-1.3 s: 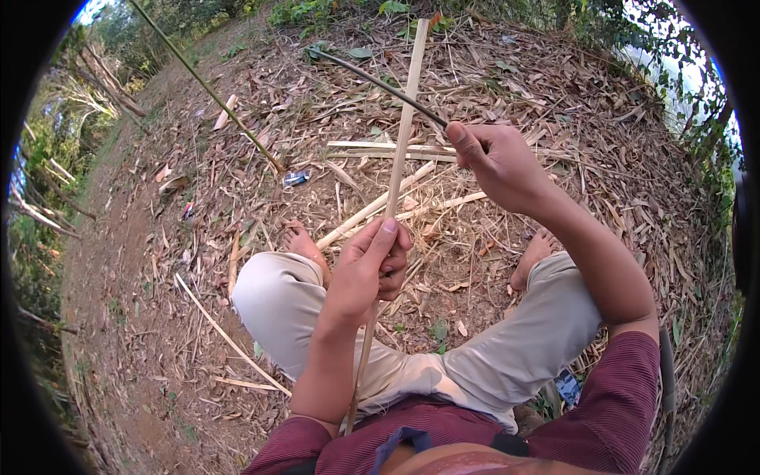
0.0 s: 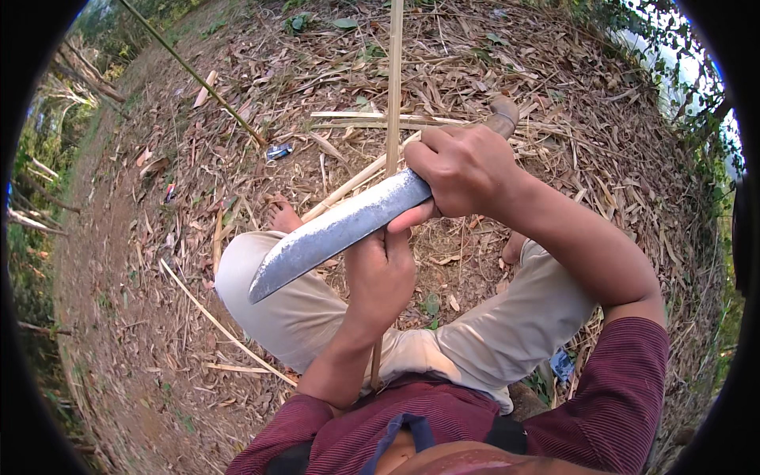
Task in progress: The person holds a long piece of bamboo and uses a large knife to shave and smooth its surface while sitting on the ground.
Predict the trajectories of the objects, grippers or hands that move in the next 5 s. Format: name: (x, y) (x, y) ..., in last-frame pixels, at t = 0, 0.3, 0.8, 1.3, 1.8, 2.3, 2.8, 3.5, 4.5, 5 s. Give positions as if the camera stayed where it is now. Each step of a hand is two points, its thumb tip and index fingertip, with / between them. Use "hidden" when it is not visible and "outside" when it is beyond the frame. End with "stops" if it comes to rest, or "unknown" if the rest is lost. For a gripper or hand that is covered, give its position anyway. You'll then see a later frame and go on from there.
long flat bamboo strip: (391, 176) (417, 220) (377, 212) (411, 210) (395, 182) (382, 190) (386, 207) (399, 209) (398, 227) (380, 232)
large machete with wooden handle: (386, 202) (506, 25) (398, 171) (489, 60) (528, 48) (392, 180) (403, 172) (395, 179) (418, 108) (462, 54)
left hand: (396, 213)/(401, 213) (416, 238)/(423, 257) (378, 243)/(383, 258) (393, 282)/(403, 300) (348, 245)/(366, 249) (385, 198)/(397, 200) (391, 194)/(403, 217) (385, 191)/(398, 226) (401, 213)/(417, 235) (373, 212)/(386, 238)
right hand: (396, 229)/(434, 164) (487, 20)/(521, 66) (403, 199)/(444, 150) (470, 61)/(471, 104) (486, 34)/(476, 47) (397, 214)/(439, 161) (402, 205)/(454, 144) (400, 200)/(453, 161) (426, 130)/(472, 131) (476, 68)/(503, 118)

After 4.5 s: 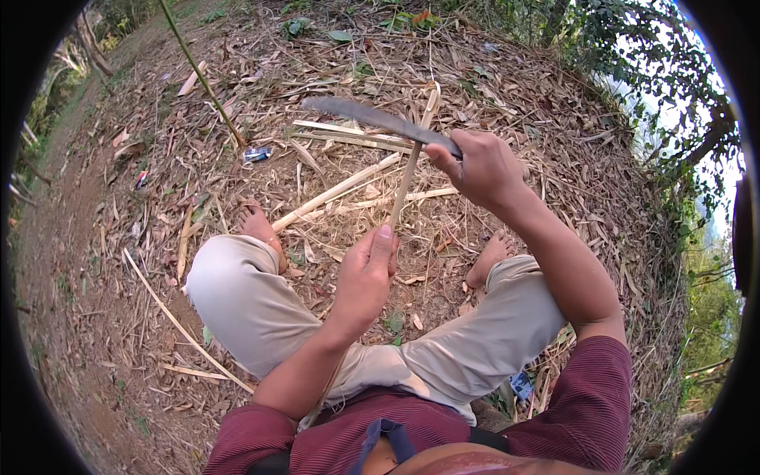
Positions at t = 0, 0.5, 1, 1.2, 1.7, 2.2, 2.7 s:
long flat bamboo strip: (382, 243) (366, 245) (375, 245) (377, 252) (364, 249) (379, 240) (376, 242)
large machete with wooden handle: (416, 132) (466, 89) (391, 215) (452, 105) (481, 107) (410, 177) (490, 117)
left hand: (387, 230)/(399, 253) (362, 225)/(372, 252) (375, 231)/(379, 250) (377, 234)/(381, 258) (359, 237)/(361, 265) (381, 248)/(379, 274) (370, 229)/(383, 261)
right hand: (422, 155)/(460, 160) (478, 104)/(491, 152) (395, 244)/(432, 186) (451, 124)/(486, 136) (493, 106)/(495, 158) (418, 191)/(458, 164) (472, 113)/(455, 150)

